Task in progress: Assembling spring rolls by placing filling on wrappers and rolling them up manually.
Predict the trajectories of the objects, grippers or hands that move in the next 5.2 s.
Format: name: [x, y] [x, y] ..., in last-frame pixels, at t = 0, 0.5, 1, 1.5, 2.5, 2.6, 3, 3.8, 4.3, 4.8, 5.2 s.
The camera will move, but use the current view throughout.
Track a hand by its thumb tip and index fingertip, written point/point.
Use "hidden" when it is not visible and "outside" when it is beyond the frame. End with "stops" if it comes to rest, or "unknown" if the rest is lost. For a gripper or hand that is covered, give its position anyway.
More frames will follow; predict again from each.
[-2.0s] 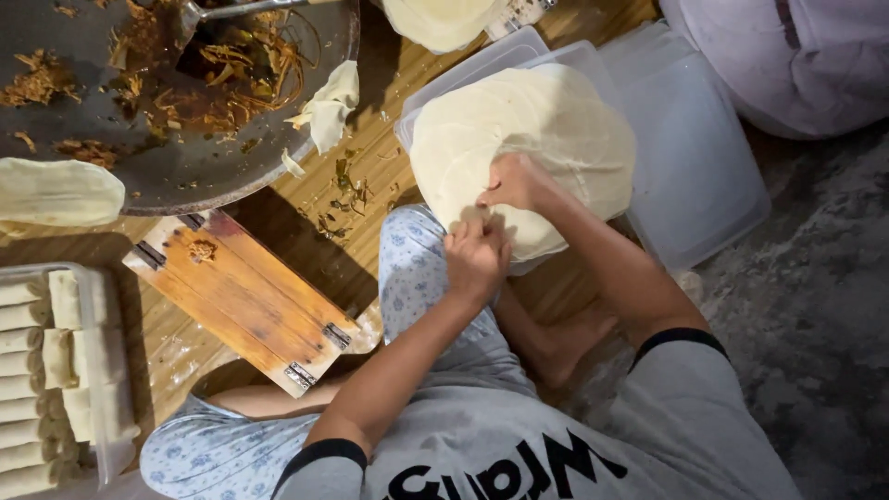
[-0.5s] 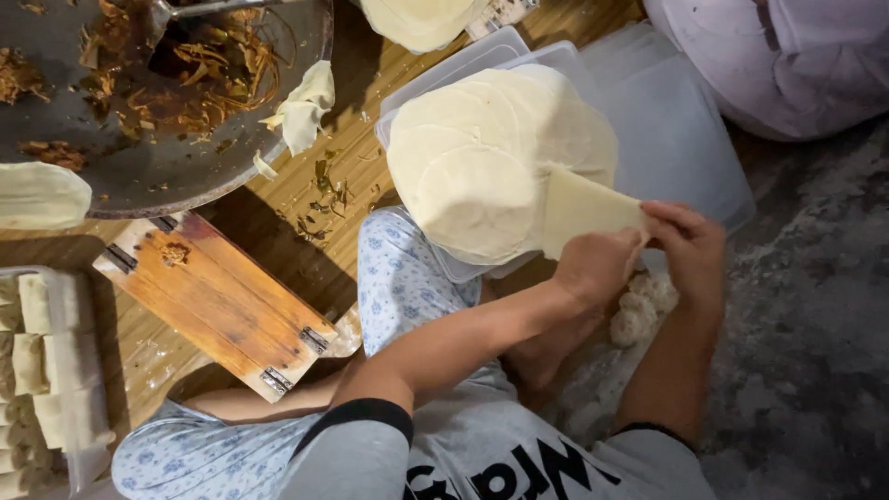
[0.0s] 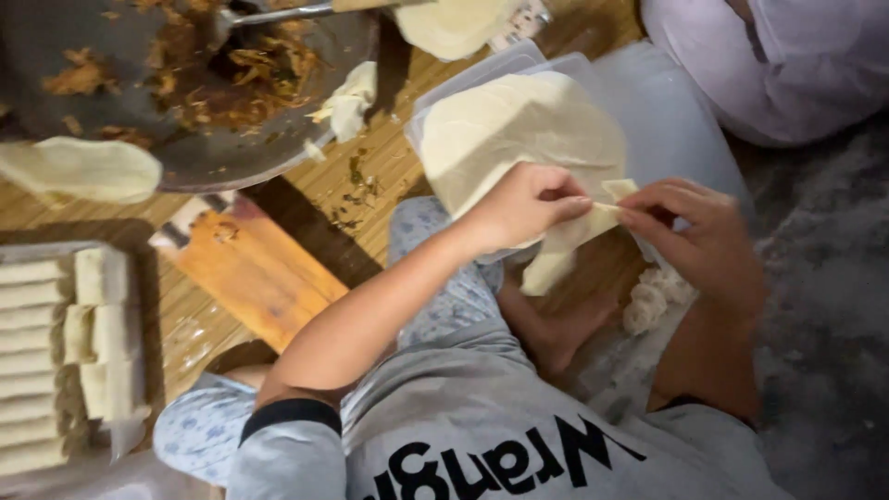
thin round spring roll wrapper: [576, 233] [376, 239] [300, 282] [285, 274] [297, 310] [286, 312] [277, 286] [313, 293] [271, 300] [242, 269] [275, 273]
left hand: [581, 207]/[582, 211] [329, 284]/[322, 269] [222, 290]/[238, 286] [230, 290]/[236, 294] [238, 295]/[244, 305] [228, 295]/[239, 305] [214, 315]/[222, 321] [249, 359]/[237, 345] [179, 365]/[161, 347] [198, 317]/[191, 294] [264, 339]/[256, 313]
right hand: [626, 222]/[626, 211] [347, 237]/[353, 240] [268, 230]/[287, 255] [266, 250]/[264, 257] [294, 317]/[268, 290] [305, 321]/[277, 299] [265, 267]/[273, 267] [274, 320]/[255, 292] [273, 282]/[245, 289] [255, 263]/[239, 262] [313, 279]/[287, 285]

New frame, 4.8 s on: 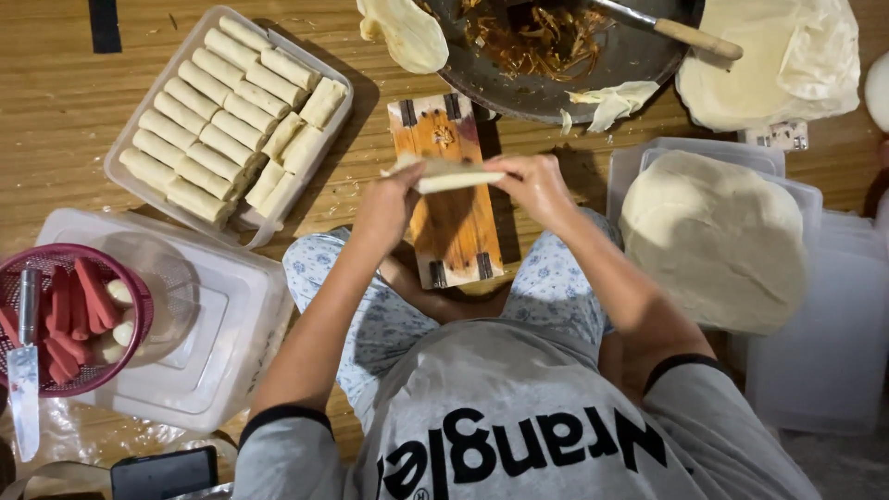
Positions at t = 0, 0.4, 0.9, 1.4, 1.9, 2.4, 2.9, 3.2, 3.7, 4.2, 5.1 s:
thin round spring roll wrapper: [447, 175] [445, 193] [445, 199] [450, 205] [445, 196] stops
clump of orange shredded filling: [443, 136] [443, 136] [443, 136] [443, 136] [434, 131] [519, 122] outside outside outside [448, 58] [444, 219]
left hand: [416, 190]/[424, 168] [418, 239]/[429, 215] [437, 257]/[424, 221] [418, 225]/[415, 202] [438, 147]/[430, 136] [414, 137]/[415, 138] [378, 159]/[364, 169] [368, 157]/[365, 150] [367, 161]/[365, 156] [360, 164]/[359, 160] [436, 228]/[435, 221]
right hand: [491, 181]/[483, 171] [488, 222]/[471, 212] [479, 247]/[470, 216] [470, 147]/[456, 139] [440, 132]/[434, 132] [521, 129]/[515, 121] outside outside outside [455, 58]/[452, 39] [455, 217]/[453, 208]

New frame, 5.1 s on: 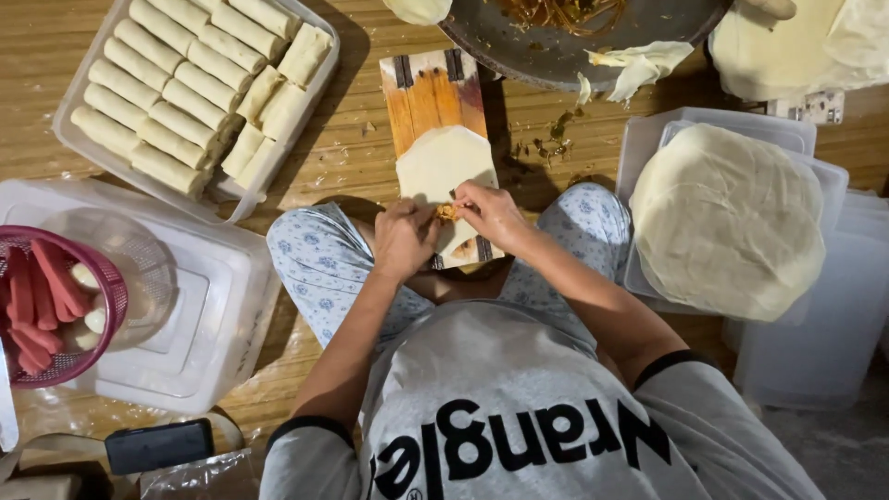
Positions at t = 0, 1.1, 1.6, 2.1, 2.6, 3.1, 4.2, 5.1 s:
left hand: [438, 224]/[436, 215] [436, 216]/[440, 203] [443, 216]/[441, 206] [450, 213]/[441, 201] [364, 166]/[359, 147] [362, 169]/[356, 152] stops
right hand: [459, 211]/[457, 201] [471, 191]/[469, 189] [541, 184]/[542, 172] [584, 153]/[581, 155] outside outside outside outside

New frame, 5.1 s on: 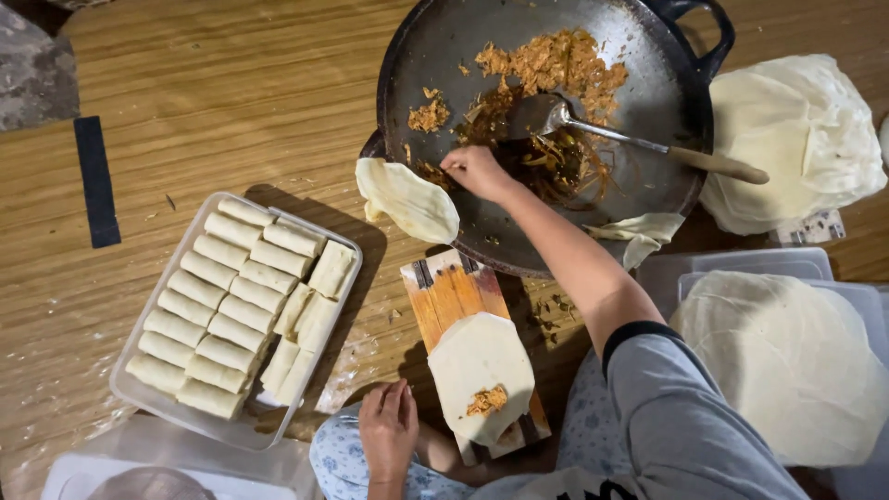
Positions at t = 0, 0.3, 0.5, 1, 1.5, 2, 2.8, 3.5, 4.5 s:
left hand: [407, 392]/[402, 382] [407, 394]/[402, 382] [407, 393]/[402, 382] [406, 395]/[403, 385] [411, 411]/[409, 406] [486, 424]/[480, 418] [492, 428]/[483, 404] [484, 426]/[468, 415] [485, 434]/[480, 425]
right hand: [451, 171]/[443, 167] [455, 181]/[446, 177] [466, 191]/[464, 194] [473, 202]/[468, 202] [490, 357]/[476, 341] [491, 410]/[493, 411] [499, 416]/[491, 394] [525, 397]/[514, 392] [491, 432]/[482, 411]

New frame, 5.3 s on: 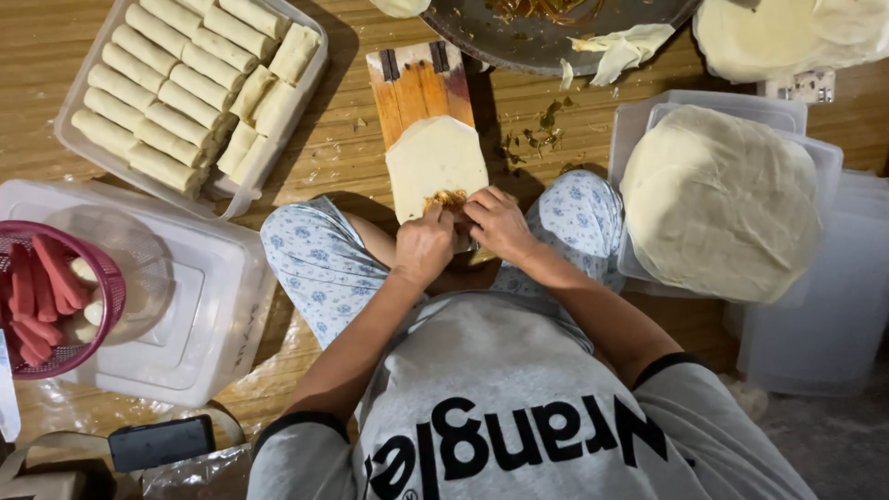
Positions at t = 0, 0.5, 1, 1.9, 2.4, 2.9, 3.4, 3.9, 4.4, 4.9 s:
thin round spring roll wrapper: [438, 174] [435, 171] [434, 165] [432, 167] [431, 167] [425, 167] [411, 167] [418, 168] [415, 166] [421, 157]
left hand: [444, 224]/[442, 221] [432, 212]/[432, 209] [429, 196]/[424, 199] [442, 219]/[453, 192] [457, 222]/[458, 195] [449, 220]/[458, 197] [442, 230]/[450, 187] [433, 217]/[396, 181] [399, 212]/[393, 218] [440, 201]/[436, 199]
right hand: [467, 224]/[467, 214] [460, 205]/[458, 201] [459, 200]/[458, 189] [458, 198]/[459, 182] [472, 194]/[453, 170] [468, 244]/[484, 214] [448, 250]/[470, 214] [478, 213]/[484, 184] [412, 219]/[414, 219] [418, 171]/[417, 151]

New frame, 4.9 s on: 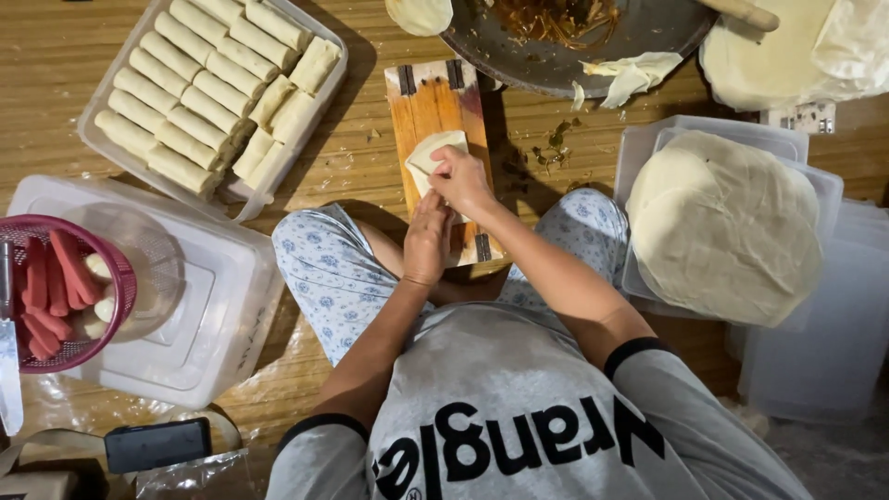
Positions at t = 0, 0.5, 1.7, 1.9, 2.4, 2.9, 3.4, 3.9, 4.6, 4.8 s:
thin round spring roll wrapper: [436, 167] [439, 168] [449, 180] stops
left hand: [454, 210]/[450, 208] [466, 222]/[453, 197] [422, 154]/[432, 152] [423, 153]/[433, 149] [424, 154]/[426, 148] [443, 191]/[430, 153] [434, 191]/[411, 149] [426, 203]/[421, 182] [425, 161]/[424, 162] [420, 154]/[415, 152]
right hand: [432, 180]/[431, 161] [445, 177]/[445, 161] [450, 180]/[450, 165] [454, 181]/[453, 168] [454, 180]/[453, 177] [454, 178]/[452, 179] [480, 179]/[477, 174] [458, 174]/[457, 171] [441, 175]/[445, 173] [440, 170]/[442, 169]

